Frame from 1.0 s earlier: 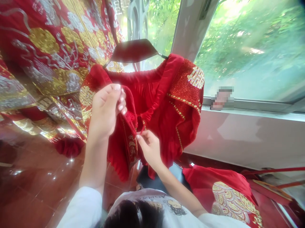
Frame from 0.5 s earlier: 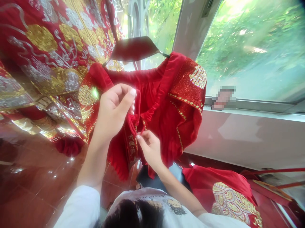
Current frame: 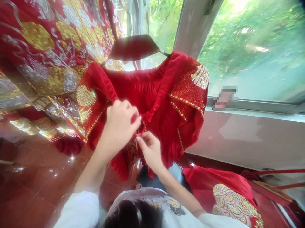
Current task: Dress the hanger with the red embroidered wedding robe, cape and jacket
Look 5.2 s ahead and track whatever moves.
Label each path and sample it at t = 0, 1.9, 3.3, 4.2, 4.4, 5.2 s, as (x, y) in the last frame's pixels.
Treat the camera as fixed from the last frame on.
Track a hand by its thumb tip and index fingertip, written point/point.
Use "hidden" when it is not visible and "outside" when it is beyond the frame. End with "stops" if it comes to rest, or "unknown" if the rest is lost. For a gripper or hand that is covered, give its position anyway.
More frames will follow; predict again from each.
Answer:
red pleated cape with drawstring: (149, 117) (138, 121) (142, 132) (139, 122) (139, 125) (139, 126)
left hand: (141, 115)/(139, 119) (47, 112)/(49, 107) (130, 92)/(121, 92) (95, 94)/(97, 96) (94, 76)/(95, 77) (136, 85)/(137, 87)
right hand: (137, 137)/(138, 139) (169, 99)/(170, 93) (151, 88)/(154, 90) (168, 90)/(161, 80) (152, 96)/(137, 80) (140, 79)/(132, 43)

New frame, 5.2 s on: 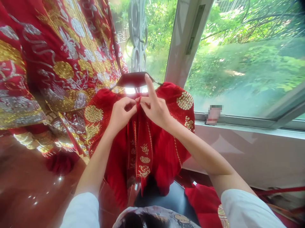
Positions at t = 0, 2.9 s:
left hand: (138, 105)/(139, 107) (93, 99)/(89, 108)
right hand: (141, 101)/(137, 78) (187, 91)/(193, 101)

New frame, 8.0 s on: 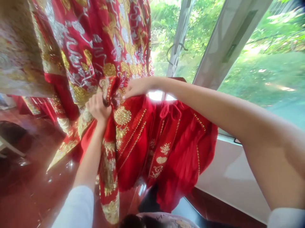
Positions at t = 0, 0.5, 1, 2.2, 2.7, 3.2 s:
red jacket with gold phoenix embroidery: (104, 142) (106, 104) (128, 122) (139, 133) (137, 135) (136, 133)
left hand: (108, 100)/(101, 96) (115, 95)/(105, 87) (141, 122)/(134, 112) (140, 106)/(134, 99) (137, 104)/(131, 105) (137, 103)/(133, 103)
right hand: (123, 99)/(133, 100) (110, 89)/(109, 89) unknown

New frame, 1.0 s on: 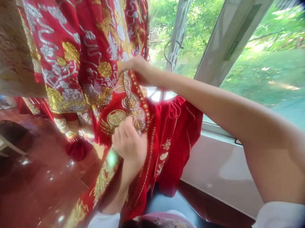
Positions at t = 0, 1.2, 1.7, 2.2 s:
red jacket with gold phoenix embroidery: (122, 124) (135, 134) (133, 136) (133, 133)
left hand: (136, 123)/(128, 113) (135, 107)/(129, 99) (133, 104)/(127, 105) (134, 103)/(129, 103)

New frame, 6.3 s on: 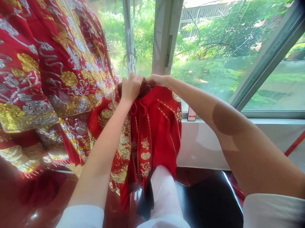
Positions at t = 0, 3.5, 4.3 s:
red jacket with gold phoenix embroidery: (117, 136) (119, 123) (140, 110)
dark clothes hanger: (143, 85) (128, 85) (134, 84)
left hand: (137, 82)/(141, 80) (145, 75)/(148, 73) (161, 100)/(168, 86)
right hand: (142, 83)/(146, 88) (168, 75)/(167, 75) (190, 70)/(199, 60)

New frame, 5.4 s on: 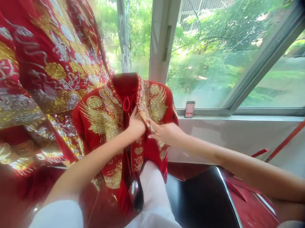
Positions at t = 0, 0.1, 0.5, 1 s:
left hand: (148, 116)/(145, 119) (141, 112)/(140, 116) (110, 77)/(106, 84) (100, 93)/(97, 98)
right hand: (151, 130)/(150, 123) (151, 109)/(151, 107) (136, 76)/(145, 83) (152, 90)/(151, 91)

